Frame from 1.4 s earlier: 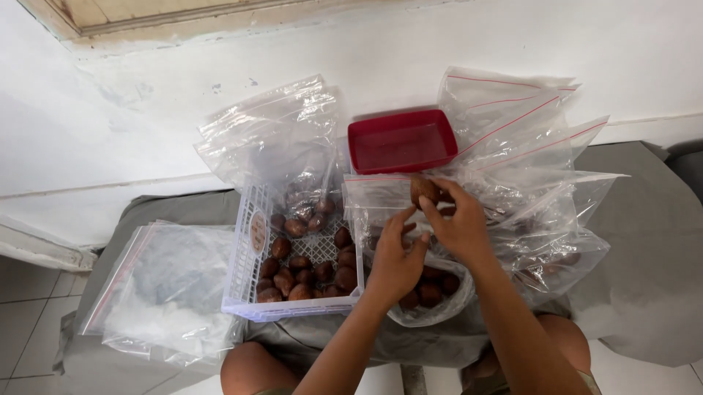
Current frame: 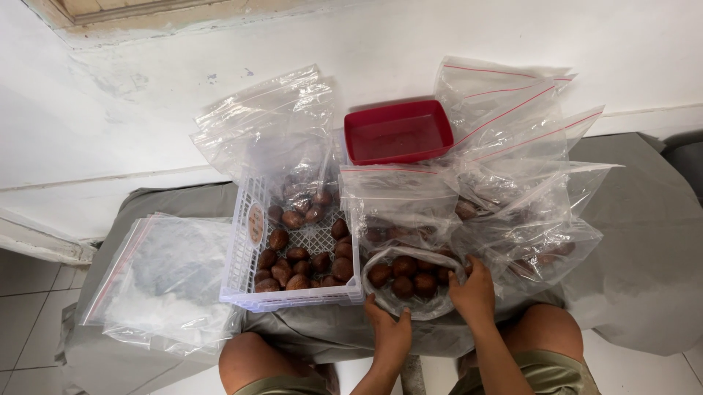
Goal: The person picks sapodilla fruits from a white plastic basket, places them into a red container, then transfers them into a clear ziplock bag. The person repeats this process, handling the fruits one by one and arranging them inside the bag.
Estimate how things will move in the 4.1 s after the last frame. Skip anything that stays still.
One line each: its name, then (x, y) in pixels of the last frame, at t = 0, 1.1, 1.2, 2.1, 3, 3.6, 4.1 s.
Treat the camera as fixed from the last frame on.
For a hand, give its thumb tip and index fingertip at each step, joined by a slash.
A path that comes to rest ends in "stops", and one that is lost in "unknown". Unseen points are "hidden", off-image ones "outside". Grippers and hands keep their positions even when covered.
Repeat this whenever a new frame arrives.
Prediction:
clear ziplock bag of sapodillas: (413, 283) (428, 291) (428, 291) (422, 284) (413, 274) stops
left hand: (404, 308)/(371, 293) (397, 286)/(398, 282) (392, 289)/(393, 290) (375, 289)/(371, 285) (346, 269)/(342, 268) (351, 254)/(344, 272) (360, 265)/(341, 267)
right hand: (450, 272)/(467, 258) (475, 275)/(477, 270) (481, 273)/(481, 267) (469, 264)/(464, 263) (484, 265)/(487, 261) (478, 261)/(464, 253) (475, 262)/(482, 266)

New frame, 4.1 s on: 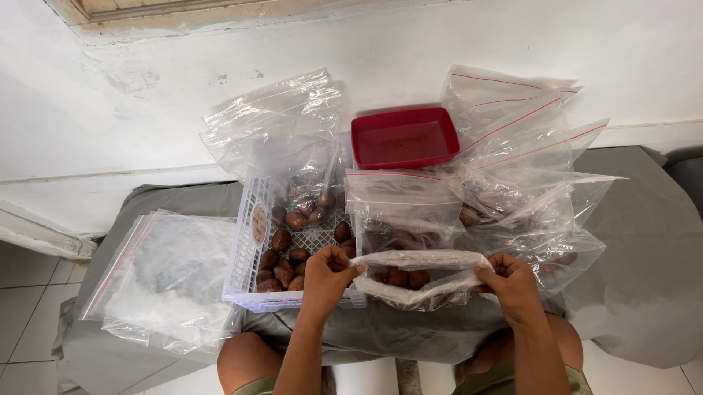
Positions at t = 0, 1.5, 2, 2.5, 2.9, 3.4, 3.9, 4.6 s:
left hand: (364, 267)/(345, 269) (341, 268)/(339, 270) (354, 260)/(354, 258) (378, 292)/(375, 274) (347, 276)/(337, 281) (352, 275)/(361, 272) (361, 284)/(358, 282) (333, 275)/(329, 279)
right hand: (478, 269)/(485, 273) (482, 280)/(491, 280) (485, 260)/(491, 259) (473, 258)/(472, 260) (471, 278)/(479, 282) (487, 251)/(478, 255) (491, 258)/(484, 264) (491, 266)/(510, 278)

